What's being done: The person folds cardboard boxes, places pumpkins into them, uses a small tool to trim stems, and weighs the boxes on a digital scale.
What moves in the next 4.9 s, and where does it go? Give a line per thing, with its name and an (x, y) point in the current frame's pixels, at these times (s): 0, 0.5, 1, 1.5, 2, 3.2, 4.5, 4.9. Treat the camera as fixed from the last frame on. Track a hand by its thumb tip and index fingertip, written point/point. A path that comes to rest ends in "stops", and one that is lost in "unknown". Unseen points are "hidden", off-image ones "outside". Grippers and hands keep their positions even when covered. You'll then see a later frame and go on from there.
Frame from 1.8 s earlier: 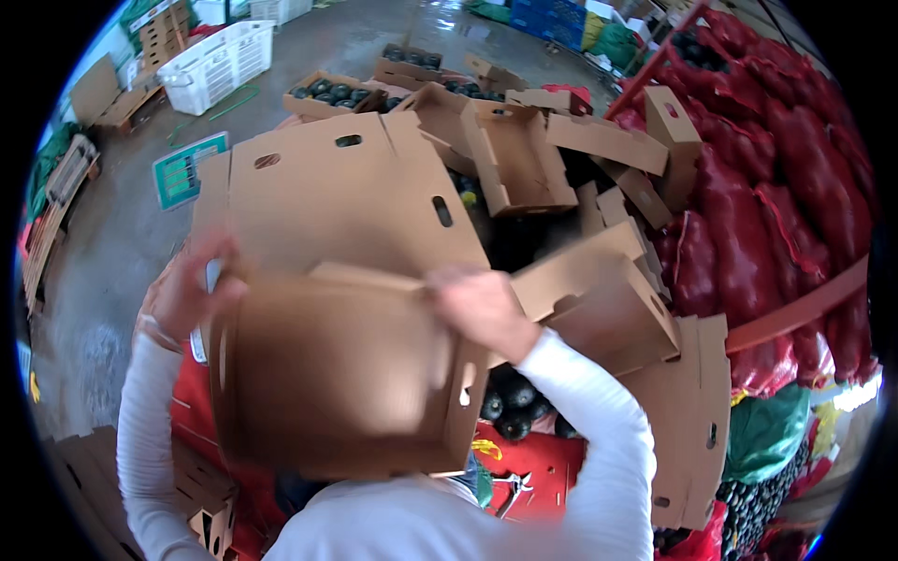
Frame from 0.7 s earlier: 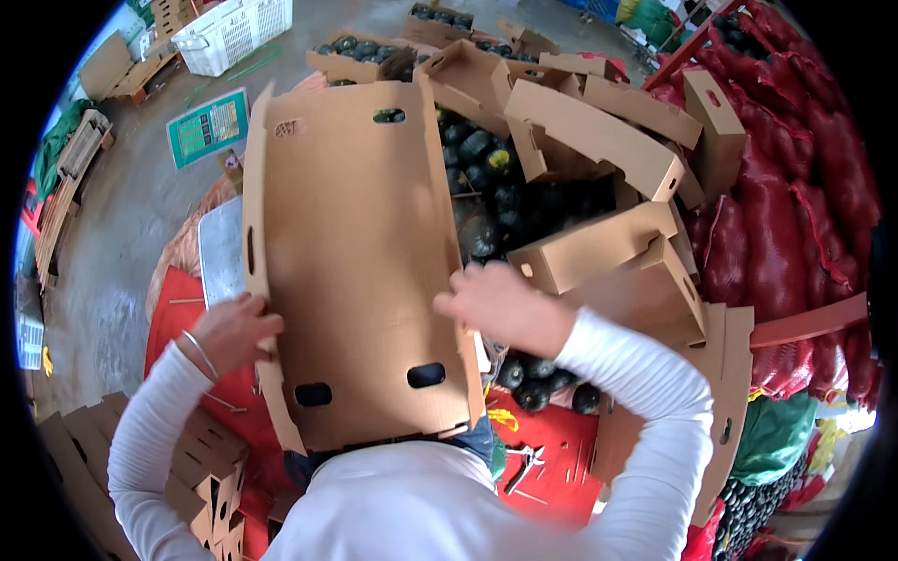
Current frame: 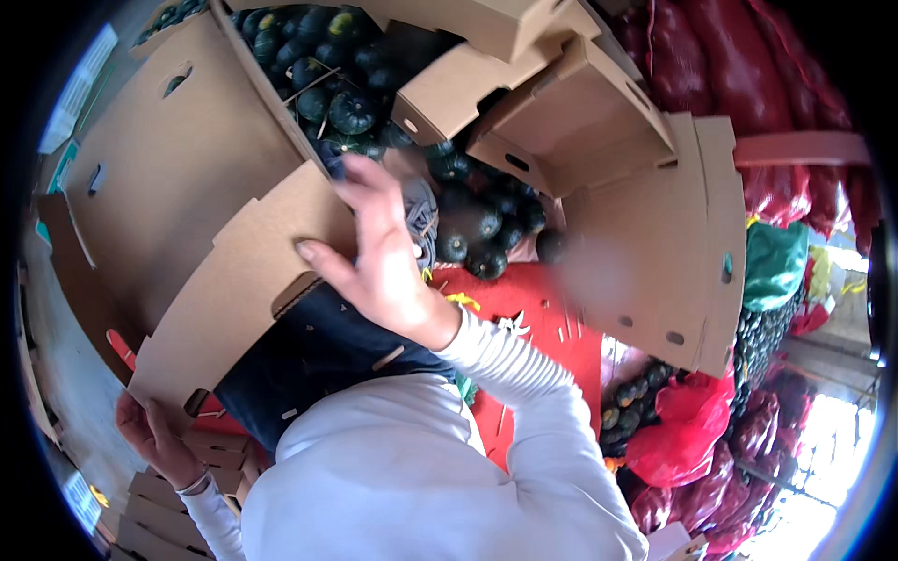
cardboard produce box: (189, 224) (195, 265) (201, 317) (107, 339) (38, 358) (136, 261) (176, 283) (177, 290)
dark green pumpkin: hidden hidden hidden hidden hidden (179, 298) (124, 303) (124, 303)
dark green pumpkin: hidden hidden hidden hidden hidden (246, 213) (140, 259) (170, 219)
left hand: (149, 413)/(135, 395) (155, 415)/(134, 369) (120, 305)/(120, 284) (91, 243)/(87, 234) unknown
right hand: (315, 261)/(324, 214) (329, 279)/(294, 252) (174, 225)/(177, 202) (236, 164)/(235, 133) (120, 58)/(117, 41) (239, 208)/(243, 199) (127, 242)/(135, 239) (174, 180)/(156, 213)

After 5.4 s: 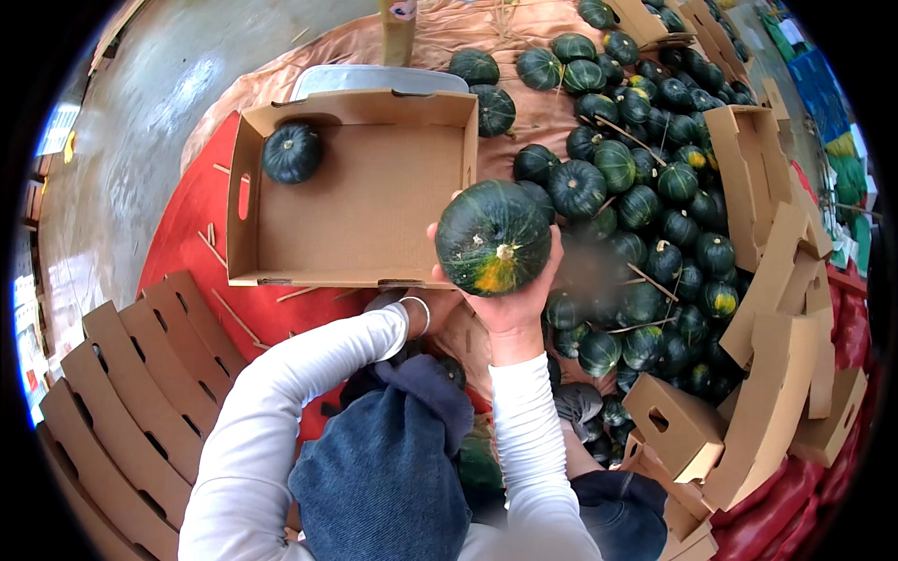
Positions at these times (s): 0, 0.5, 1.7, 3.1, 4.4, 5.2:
cardboard produce box: (354, 189) (354, 189) (328, 202) (370, 184) (347, 154) (347, 179)
dark green pumpkin: (492, 237) (417, 176) (340, 134) stops
dark green pumpkin: hidden (443, 353) (275, 213) stops
green pumpkin with yellow patch: hidden hidden (523, 228) (396, 242) (344, 170) (358, 194)
dark green pumpkin: hidden hidden hidden (503, 305) (413, 125) (413, 125)
left hand: (452, 316)/(472, 282) (413, 347)/(463, 316) (217, 244)/(214, 219) (404, 254)/(391, 195) (257, 130)/(257, 106) (363, 217)/(341, 171)
right hand: (561, 227)/(486, 191) (394, 184)/(425, 129) (530, 214)/(525, 180) (478, 325)/(514, 275) (522, 458)/(528, 462) (534, 293)/(509, 230)

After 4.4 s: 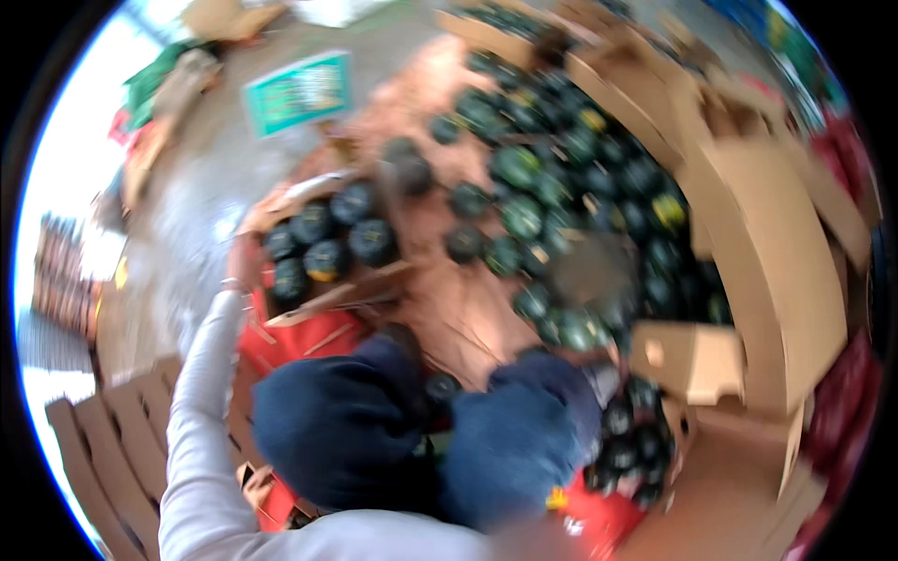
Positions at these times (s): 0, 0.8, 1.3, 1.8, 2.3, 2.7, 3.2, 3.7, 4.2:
metal pruning shears: hidden (392, 259) (348, 272) (410, 262) (393, 261) (393, 276) (349, 253) (339, 242) (337, 242)
dark green pumpkin: (372, 241) (372, 241) (372, 241) (372, 241) (363, 257) (366, 256) (325, 263) stops
left hand: (264, 246)/(260, 232) (343, 285)/(322, 260) (338, 290)/(320, 261) (334, 271)/(324, 268) (359, 265)/(353, 259) (368, 264)/(375, 241) (258, 251)/(259, 252) (318, 250)/(299, 234) (320, 255)/(308, 223)
right hand: (581, 479)/(594, 484) (435, 276)/(390, 239) (376, 274)/(355, 257) (437, 278)/(416, 242) (418, 262)/(403, 243) (404, 290)/(406, 274) (371, 271)/(363, 245) (363, 251)/(350, 229) (358, 255)/(349, 236)

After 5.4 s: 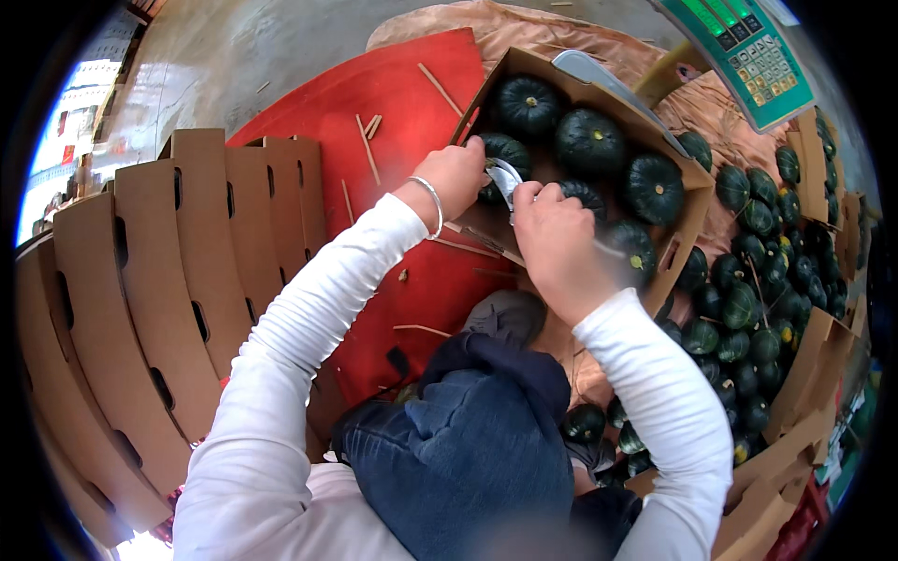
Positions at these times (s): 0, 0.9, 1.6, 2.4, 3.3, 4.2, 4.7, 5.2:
cardboard produce box: (578, 171) (571, 183) (370, 93) (389, 87) stops
metal pruning shears: (509, 187) (684, 261) (624, 266) hidden (588, 364) stops
dark green pumpkin: (529, 107) (529, 107) (304, 101) (324, 91) stops
dark green pumpkin: (589, 142) (589, 142) (350, 72) (367, 65) stops
dark green pumpkin: (500, 163) (493, 163) (318, 137) (332, 128) stops
green pumpkin with yellow patch: (578, 205) (578, 205) (363, 110) (376, 104) stops
dark green pumpkin: (652, 188) (652, 188) (400, 49) (421, 44) stops
dark green pumpkin: (626, 252) (626, 252) (414, 92) (430, 85) stops
dark green pumpkin: (695, 204) (695, 204) (695, 204) (695, 204) (618, 296) (442, 212) (462, 188) (552, 246)
left hand: (483, 179)/(471, 156) (477, 204)/(445, 195) (317, 166)/(324, 158) (523, 83)/(491, 69) (635, 249)/(662, 286) (398, 169)/(441, 155) (425, 137)/(445, 132) (493, 174)/(538, 184)
right hand: (535, 233)/(541, 196) (661, 255)/(676, 240) (596, 251)/(621, 195) (662, 219)/(684, 210) (748, 432)/(770, 423) unknown

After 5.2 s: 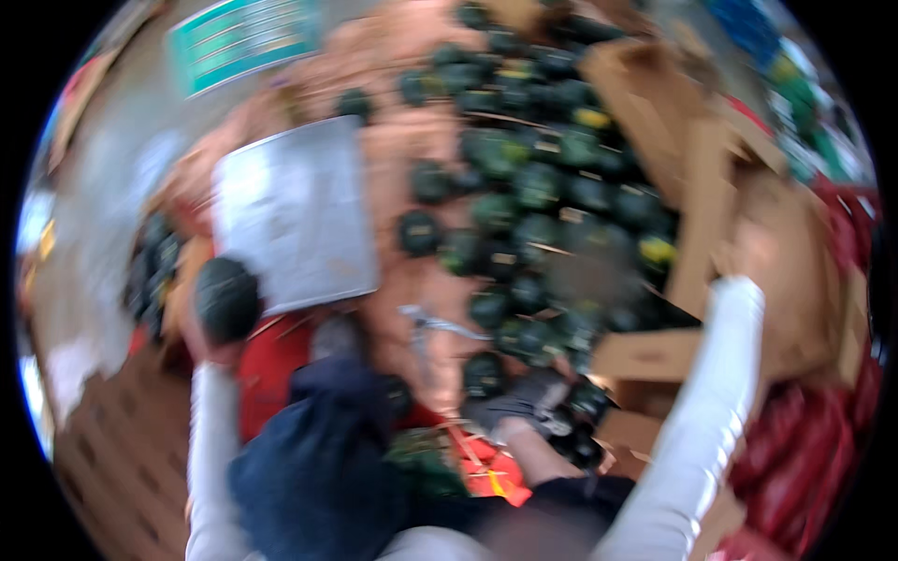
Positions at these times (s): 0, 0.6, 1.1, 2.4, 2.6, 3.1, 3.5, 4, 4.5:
cardboard produce box: (786, 280) (315, 262) (291, 234) (331, 263) (350, 255) (344, 241) (286, 213) (278, 212) (278, 212)
dark green pumpkin: (226, 299) (154, 313) (243, 233) (204, 220) stops
dark green pumpkin: hidden hidden (447, 249) hidden hidden hidden (450, 247) (394, 317) (270, 196)
left hand: (186, 290)/(211, 268) (113, 330)/(150, 255) (252, 240)/(235, 201) (227, 346)/(223, 311) (244, 341)/(241, 306) (240, 335)/(233, 298) (195, 298)/(182, 272) (382, 325)/(396, 294) (275, 200)/(256, 173)
right hand: (732, 212)/(744, 220) (436, 231)/(437, 230) (450, 252)/(452, 238) (299, 21)/(322, 13) (300, 23)/(328, 15) (356, 9)/(376, 8) (465, 243)/(466, 225) (431, 283)/(443, 255) (424, 218)/(458, 189)

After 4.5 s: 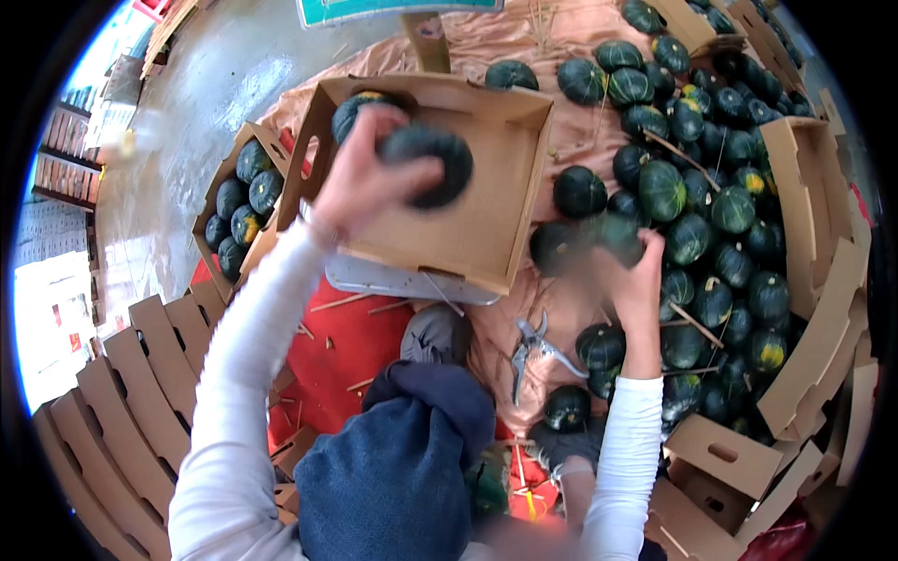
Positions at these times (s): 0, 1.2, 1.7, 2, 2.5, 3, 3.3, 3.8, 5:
cardboard produce box: (428, 180) (428, 180) (428, 180) (428, 180) (411, 196) (428, 192) stops
metal pruning shears: (532, 348) (532, 348) (532, 348) (532, 348) (532, 348) (532, 348) (539, 338) (621, 409) (530, 339)
dark green pumpkin: (425, 165) (399, 149) stops
dark green pumpkin: (613, 241) (470, 133) stops
dark green pumpkin: hidden (459, 208) (369, 219) (349, 229) (349, 229) (349, 229) (366, 229) (398, 267) (352, 239)
dark green pumpkin: (579, 191) (587, 187) (424, 192) (406, 225) stops
dark green pumpkin: hidden hidden hidden hidden (521, 262) (507, 206) stops
left hand: (435, 175)/(412, 133) (380, 236)/(463, 194) (356, 208)/(352, 186) (304, 246)/(302, 223) (407, 290)/(417, 276) (310, 252)/(311, 239) (368, 239)/(344, 212) (386, 289)/(400, 214) (343, 236)/(336, 211)
right hand: (592, 247)/(631, 225) (579, 189)/(595, 158) (423, 191)/(466, 153) (464, 331)/(465, 318) (493, 300)/(518, 229) (547, 354)/(573, 332) (522, 358)/(567, 327) (607, 407)/(624, 368) (556, 295)/(568, 279)

